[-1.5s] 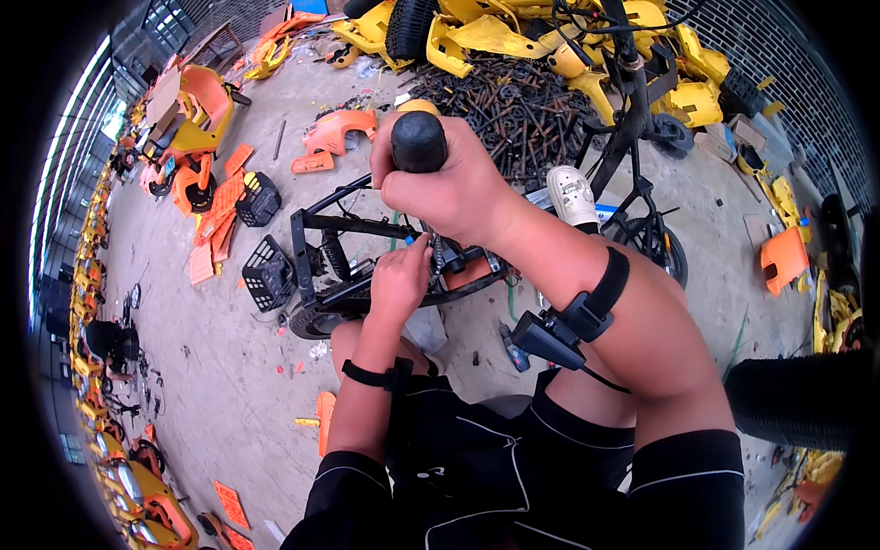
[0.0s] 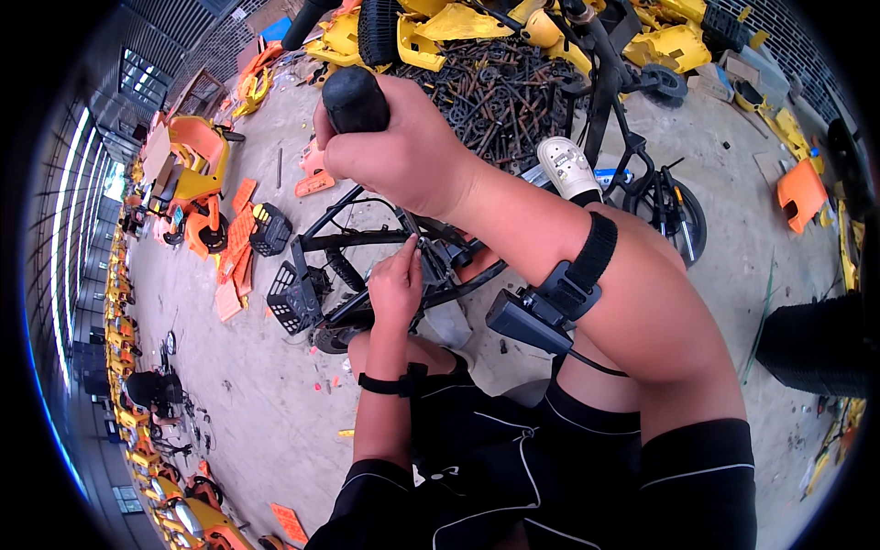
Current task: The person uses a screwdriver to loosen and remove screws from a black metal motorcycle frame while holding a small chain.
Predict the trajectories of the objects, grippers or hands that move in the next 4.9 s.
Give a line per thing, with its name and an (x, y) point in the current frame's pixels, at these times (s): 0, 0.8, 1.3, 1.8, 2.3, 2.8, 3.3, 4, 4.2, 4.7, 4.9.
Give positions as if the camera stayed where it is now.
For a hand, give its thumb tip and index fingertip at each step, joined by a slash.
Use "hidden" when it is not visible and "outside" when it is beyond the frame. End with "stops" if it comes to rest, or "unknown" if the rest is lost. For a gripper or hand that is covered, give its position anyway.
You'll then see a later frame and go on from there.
long black-handled screwdriver: (356, 103) (361, 116) (390, 90) (412, 68) (388, 68) (354, 86) (452, 50) (404, 108) (406, 148) (385, 142) (379, 146)
small metal chain: (418, 249) (420, 250) (420, 251) (420, 249) (419, 249) (418, 253) (421, 249) (396, 221) (391, 182) (369, 172) (367, 172)
left hand: (417, 254)/(415, 239) (417, 255)/(412, 244) (414, 255)/(413, 243) (414, 256)/(412, 245) (414, 257)/(411, 245) (414, 258)/(412, 246) (416, 250)/(413, 244) (391, 219)/(399, 221) (377, 180)/(390, 176) (357, 173)/(363, 167) (355, 178)/(359, 174)
right hand: (327, 157)/(327, 149) (336, 157)/(338, 154) (358, 129)/(360, 128) (381, 107)/(386, 110) (365, 109)/(374, 115) (335, 127)/(346, 128) (413, 96)/(414, 91) (410, 146)/(412, 143) (424, 180)/(423, 175) (387, 170)/(385, 150) (385, 175)/(383, 157)

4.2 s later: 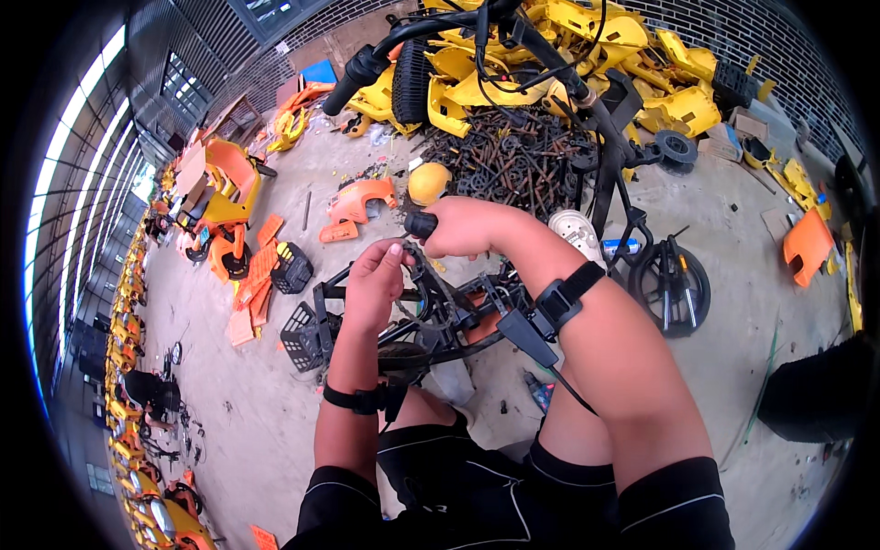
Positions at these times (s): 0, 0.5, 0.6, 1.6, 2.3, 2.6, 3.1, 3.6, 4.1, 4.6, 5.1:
long black-handled screwdriver: (422, 224) (405, 215) (400, 218) (435, 291) (432, 290) (417, 271) (406, 156) (429, 137) (420, 143) (413, 143) (397, 151)
small metal chain: (407, 252) (389, 240) (387, 240) (430, 304) stops
left hand: (396, 248)/(407, 246) (379, 240)/(384, 235) (377, 244)/(381, 240) (424, 307)/(423, 300) (424, 307)/(422, 302) (428, 305)/(426, 301) (423, 310)/(424, 302) stops
right hand: (435, 253)/(435, 249) (405, 240)/(405, 222) (403, 245)/(403, 227) (448, 305)/(444, 292) (450, 312)/(450, 301) (435, 291)/(436, 284) (376, 175)/(378, 171) (398, 136)/(405, 145) (392, 145)/(404, 152) (385, 149)/(396, 156) (371, 159)/(376, 166)

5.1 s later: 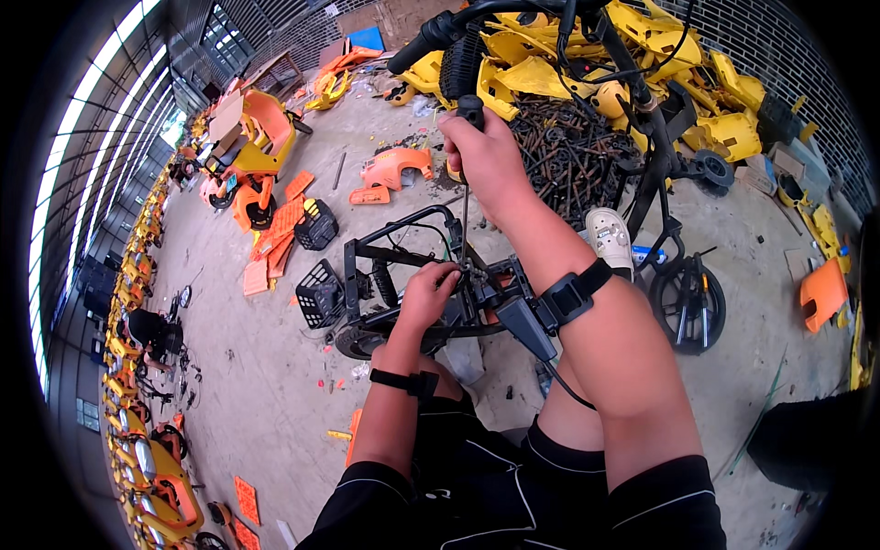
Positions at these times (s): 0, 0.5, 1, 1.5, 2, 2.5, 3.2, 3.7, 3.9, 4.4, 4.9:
long black-handled screwdriver: (470, 114) (466, 116) (465, 116) (465, 117) (485, 113) (432, 136) (458, 138) (451, 150) (473, 136) (421, 162) (525, 99)
small metal chain: (462, 271) (461, 270) (461, 271) (462, 270) (461, 271) (463, 270) (466, 270) (464, 271) (455, 269) (444, 278) (437, 261)
left hand: (457, 275)/(455, 268) (456, 275)/(454, 269) (456, 275)/(455, 268) (456, 275)/(454, 269) (456, 275)/(455, 269) (457, 276)/(457, 270) (461, 273)/(460, 270) (459, 275)/(457, 271) (450, 273)/(449, 271) (438, 278)/(437, 278) (431, 260)/(438, 261)
right hand: (444, 117)/(446, 125) (438, 122)/(441, 126) (435, 124)/(441, 128) (437, 124)/(440, 130) (455, 122)/(461, 125) (397, 155)/(407, 154) (424, 148)/(426, 142) (418, 177)/(415, 170) (434, 157)/(435, 150) (393, 184)/(393, 180) (477, 106)/(479, 98)

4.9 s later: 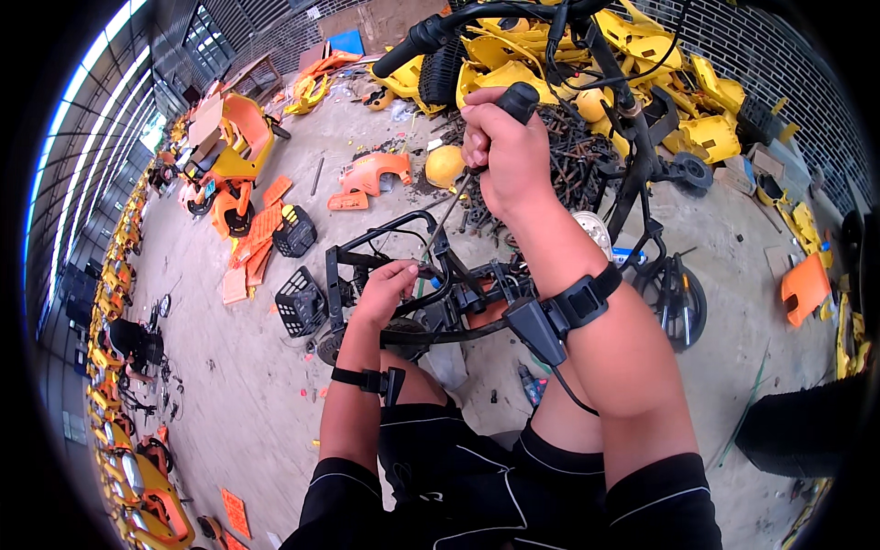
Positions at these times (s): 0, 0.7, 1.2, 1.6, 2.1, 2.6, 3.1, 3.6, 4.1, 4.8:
long black-handled screwdriver: (516, 106) (509, 118) (490, 130) (464, 156) (448, 177) (407, 226) (407, 209) (407, 201) (422, 171) (457, 206)
small metal chain: (421, 268) (430, 275) (430, 275) (436, 278) (431, 284) (422, 289) (420, 286) (424, 290) (423, 301) (395, 265)
left hand: (414, 267)/(421, 268) (427, 278)/(431, 271) (427, 278)/(432, 273) (432, 281)/(436, 277) (437, 290)/(439, 284) (430, 295)/(431, 285) (426, 295)/(427, 288) (428, 293)/(428, 285) (425, 305)/(424, 292) (395, 271)/(397, 265)
right hand: (468, 112)/(469, 104) (465, 125)/(468, 117) (447, 147)/(447, 139) (429, 193)/(421, 183) (426, 229)/(413, 220) (399, 281)/(387, 273) (394, 261)/(382, 256) (381, 242)/(377, 241) (386, 200)/(384, 200) (445, 239)/(452, 241)

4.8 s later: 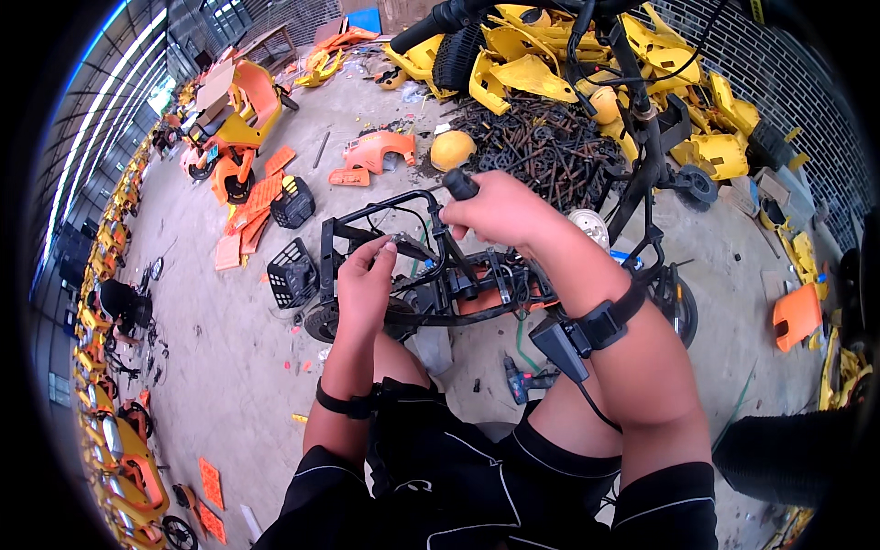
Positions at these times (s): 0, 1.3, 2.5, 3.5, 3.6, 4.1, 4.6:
long black-handled screwdriver: (462, 186) (376, 192) (361, 219) (363, 186) (370, 188) (471, 203) (509, 216)
small metal chain: (392, 241) (328, 209) (336, 234) (313, 260) (327, 245) (429, 246) (461, 257)
left hand: (392, 246)/(394, 241) (325, 247)/(310, 216) (347, 271)/(332, 233) (324, 259)/(306, 233) (329, 263)/(324, 237) (410, 247)/(448, 273) (449, 257)/(479, 276)
right hand: (446, 217)/(453, 221) (333, 224)/(337, 221) (339, 244)/(354, 244) (308, 222)/(319, 221) (316, 220)/(331, 217) (419, 237)/(425, 233) (464, 243)/(463, 245)

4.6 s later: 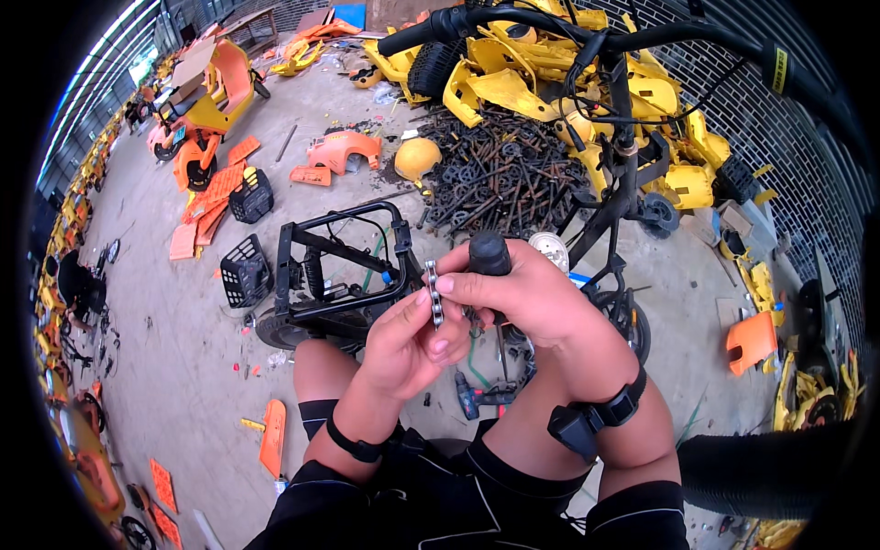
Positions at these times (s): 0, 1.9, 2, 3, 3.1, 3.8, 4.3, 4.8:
long black-handled screwdriver: (490, 254) (467, 275) (467, 275) (468, 303) (454, 302) (427, 309) (472, 293) (584, 251)
small metal chain: (435, 293) (408, 298) (408, 298) (405, 332) (403, 338) (396, 317) (399, 333) (398, 318)
left hand: (421, 290)/(452, 314) (412, 312)/(423, 313) (413, 311)/(422, 313) (400, 338)/(405, 341) (397, 344)/(401, 342) (379, 334)/(385, 316) (386, 340)/(385, 315) (388, 324)/(387, 310)
right hand: (440, 281)/(437, 279) (413, 277)/(415, 282) (413, 277)/(414, 282) (417, 337)/(402, 291) (409, 341)/(397, 306) (419, 328)/(413, 306) (440, 300)/(440, 274) (662, 187)/(652, 177)

